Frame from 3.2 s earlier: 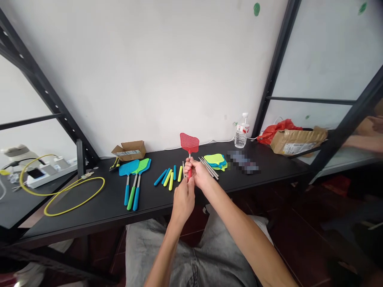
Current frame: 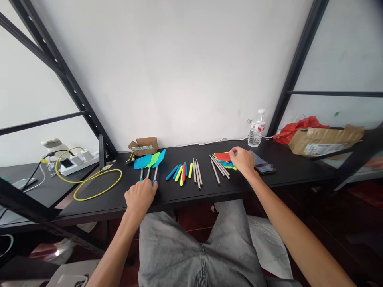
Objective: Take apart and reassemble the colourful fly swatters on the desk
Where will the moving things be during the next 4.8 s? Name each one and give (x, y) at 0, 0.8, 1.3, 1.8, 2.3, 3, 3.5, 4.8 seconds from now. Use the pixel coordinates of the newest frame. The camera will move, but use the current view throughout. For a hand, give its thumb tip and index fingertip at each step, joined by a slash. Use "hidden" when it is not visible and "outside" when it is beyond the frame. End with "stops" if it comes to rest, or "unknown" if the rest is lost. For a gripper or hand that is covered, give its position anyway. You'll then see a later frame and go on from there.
blue swatter head: (159, 158) (226, 119) (203, 140) (184, 150) (167, 153) (199, 162) (218, 147) (224, 156)
blue swatter handle: (154, 184) (193, 183) (169, 170) (157, 173) stops
metal swatter rod: (156, 173) (226, 150) (223, 174) (209, 187) (207, 174) (200, 176) stops
left hand: (155, 182)/(150, 190) (197, 185)/(200, 194) (175, 167)/(172, 169) (191, 156)/(193, 169) (173, 156)/(180, 163) (184, 163)/(184, 175) (172, 164)/(170, 167) (153, 180)/(147, 183)
right hand: (232, 152)/(232, 152) (223, 141)/(222, 145) (210, 154)/(207, 159) (193, 163)/(196, 176) (203, 162)/(204, 166) (215, 151)/(213, 156) (225, 147)/(224, 145) (234, 152)/(231, 153)

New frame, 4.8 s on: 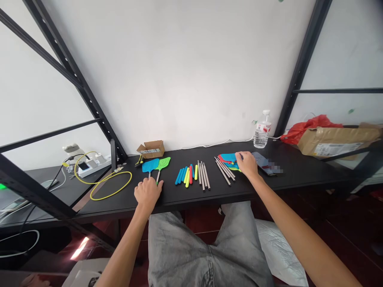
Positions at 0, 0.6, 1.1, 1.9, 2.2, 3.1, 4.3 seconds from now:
green swatter head: (163, 163) (206, 140) (210, 140) (184, 154) (161, 146) (230, 154) hidden
green swatter handle: hidden (200, 176) (174, 173) (182, 172) stops
metal swatter rod: (159, 176) (202, 158) (226, 165) (221, 185) (219, 193) (209, 177) (209, 177)
blue swatter head: (150, 165) (150, 165) (150, 165) (150, 165) (150, 165) (150, 165) (231, 132)
blue swatter handle: (149, 190) (149, 190) (149, 190) (149, 190) (149, 190) hidden (201, 195)
metal swatter rod: (150, 175) (150, 175) (150, 175) (150, 175) (150, 175) hidden (220, 156)
left hand: (160, 182)/(155, 185) (202, 171)/(202, 172) (181, 174)/(180, 175) (199, 162)/(201, 170) (174, 150)/(179, 153) (163, 176)/(157, 175) (197, 187)/(203, 195)
right hand: (239, 154)/(237, 155) (199, 157)/(196, 164) (219, 151)/(216, 151) unknown

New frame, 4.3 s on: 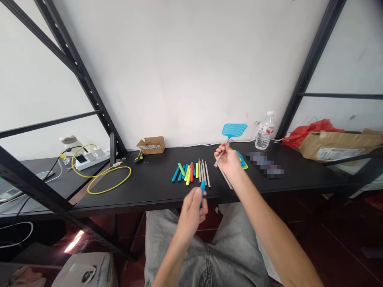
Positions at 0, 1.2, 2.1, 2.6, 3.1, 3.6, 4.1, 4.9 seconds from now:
red swatter head: (230, 159) (230, 159) (230, 159) (230, 156) (227, 162) (225, 163) stops
green swatter head: hidden (227, 151) (227, 151) (225, 151) (221, 155) (220, 156) (216, 158) (216, 157)
blue swatter head: (234, 130) (168, 150) (233, 152) (231, 153) (229, 157) (227, 161) (224, 161) (224, 158)
blue swatter handle: (202, 192) (182, 174) hidden hidden hidden hidden hidden hidden
metal swatter rod: (221, 154) (218, 183) hidden hidden hidden hidden hidden hidden
bunch of metal rods: (226, 178) (226, 178) (226, 178) (223, 165) (212, 162) (209, 163) (206, 164) (210, 171)
stack of colourful swatter heads: (243, 163) (243, 163) (243, 163) (238, 161) (237, 166) (235, 167) (232, 168) (231, 168)
left hand: (198, 184)/(204, 192) (178, 156)/(182, 160) (225, 176)/(223, 175) (235, 181)/(227, 172) (226, 179)/(222, 173) (226, 179)/(221, 174) (226, 179)/(220, 173) (208, 184)/(202, 169)
right hand: (223, 140)/(222, 146) (208, 166)/(206, 173) (243, 153)/(239, 149) (232, 151)/(231, 147) (224, 157)/(226, 157) (229, 152)/(226, 159) (225, 157)/(224, 158) (226, 157)/(224, 156)

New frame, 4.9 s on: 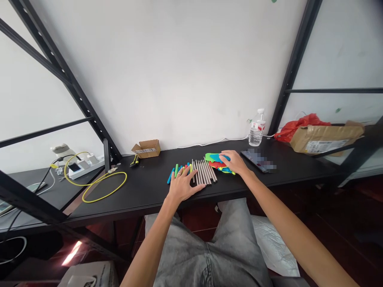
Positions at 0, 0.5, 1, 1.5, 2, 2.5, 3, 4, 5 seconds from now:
red swatter head: (217, 165) (213, 166) (205, 171) (206, 174) stops
red swatter handle: (182, 172) (179, 171) hidden hidden hidden hidden hidden (173, 178) (173, 178)
green swatter handle: (177, 170) (169, 171) stops
bunch of metal rods: (205, 171) (199, 180) stops
stack of colourful swatter heads: (223, 167) (219, 168) (213, 173) (214, 177) stops
bunch of blue and yellow handles: (179, 172) (175, 172) (173, 175) (173, 178) stops
left hand: (204, 185)/(198, 171) (195, 181)/(188, 171) (184, 175)/(180, 168) (184, 177)/(179, 169) (181, 175)/(177, 167) (179, 176)/(177, 169) (179, 177)/(178, 170) (178, 177)/(175, 175) (168, 176)/(167, 177)
right hand: (221, 157)/(219, 156) (220, 158)/(218, 157) (223, 157)/(221, 156) (218, 164)/(218, 160) (225, 157)/(222, 158) (221, 160)/(219, 161) (222, 160)/(221, 164) (218, 159)/(216, 161) (200, 173)/(199, 171)

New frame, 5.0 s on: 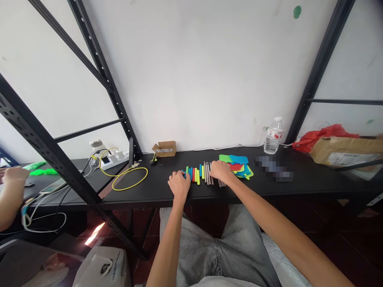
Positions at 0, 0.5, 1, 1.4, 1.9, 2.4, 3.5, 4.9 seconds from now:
green swatter handle: (187, 171) (186, 171) (186, 164) (192, 166) (193, 166) (192, 167) (194, 169) (176, 185)
metal swatter rod: hidden hidden (210, 167) (219, 157) (219, 155) (215, 157) (209, 163) (199, 163)
left hand: (186, 174)/(184, 174) (187, 174)/(184, 176) (183, 170)/(183, 172) (186, 169)/(188, 167) (187, 171)/(189, 169) (186, 171)/(189, 168) (190, 171)/(192, 168) (195, 168)/(196, 167)
right hand: (215, 173)/(214, 172) (215, 175)/(214, 172) (214, 173)/(214, 173) (218, 157)/(217, 162) (216, 155)/(216, 156) (212, 157)/(212, 158) (211, 159)/(210, 162) (217, 160)/(225, 157)

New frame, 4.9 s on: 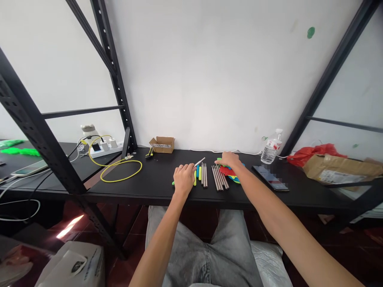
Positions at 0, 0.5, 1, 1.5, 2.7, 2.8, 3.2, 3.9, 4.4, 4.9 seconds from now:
green swatter head: (220, 160) (221, 154) (222, 149) (215, 147) (214, 147) (214, 147) (213, 147) (178, 149) (170, 159) (170, 159)
green swatter handle: (174, 183) (174, 182) (174, 183) hidden hidden hidden hidden hidden hidden (158, 186)
metal swatter rod: (199, 163) (200, 163) (199, 162) (199, 161) (198, 163) (198, 163) (197, 164) (171, 161) (166, 166) (166, 168)
left hand: (195, 168)/(195, 167) (195, 168)/(195, 168) (195, 168)/(195, 167) (194, 167)/(194, 167) (194, 169)/(194, 169) (194, 169)/(194, 168) (193, 168)/(194, 167) (171, 166)/(170, 166) (168, 170)/(166, 169) (179, 173)/(176, 175)
right hand: (216, 162)/(224, 161) (224, 164)/(222, 162) (225, 153)/(224, 151) (215, 153)/(217, 152) (213, 154)/(217, 154) (212, 154)/(216, 155) (210, 154)/(217, 159) (218, 159)/(215, 159) (219, 166)/(217, 167) (209, 169)/(214, 167)

